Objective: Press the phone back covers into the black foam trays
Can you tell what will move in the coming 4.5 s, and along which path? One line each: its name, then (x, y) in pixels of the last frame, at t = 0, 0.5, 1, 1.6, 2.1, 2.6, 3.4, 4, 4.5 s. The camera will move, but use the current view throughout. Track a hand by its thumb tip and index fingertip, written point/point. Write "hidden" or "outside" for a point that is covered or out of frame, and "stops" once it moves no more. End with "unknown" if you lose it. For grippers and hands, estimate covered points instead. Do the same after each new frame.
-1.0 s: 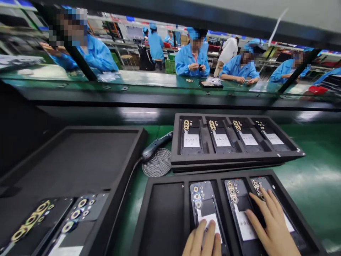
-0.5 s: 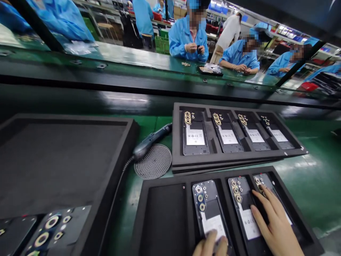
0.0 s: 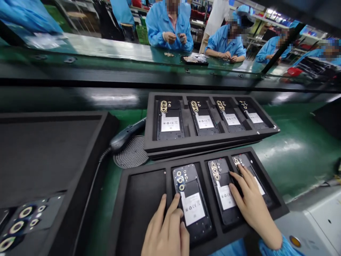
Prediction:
black phone with gold camera rings and white label: (224, 191) (224, 191) (224, 191) (224, 191) (224, 191) (222, 189) (211, 203) (215, 209) (212, 206)
left hand: (177, 222)/(182, 217) (177, 221)/(187, 205) (183, 214)/(200, 205) (194, 211)/(201, 212) (193, 208)/(201, 198) (196, 207)/(200, 198) unknown
right hand: (232, 184)/(231, 174) (233, 185)/(230, 174) (233, 185)/(230, 174) (238, 183)/(234, 173) (232, 201)/(227, 193) (241, 195)/(233, 174) (231, 215)/(212, 187) (233, 209)/(216, 187) (232, 206)/(216, 185)

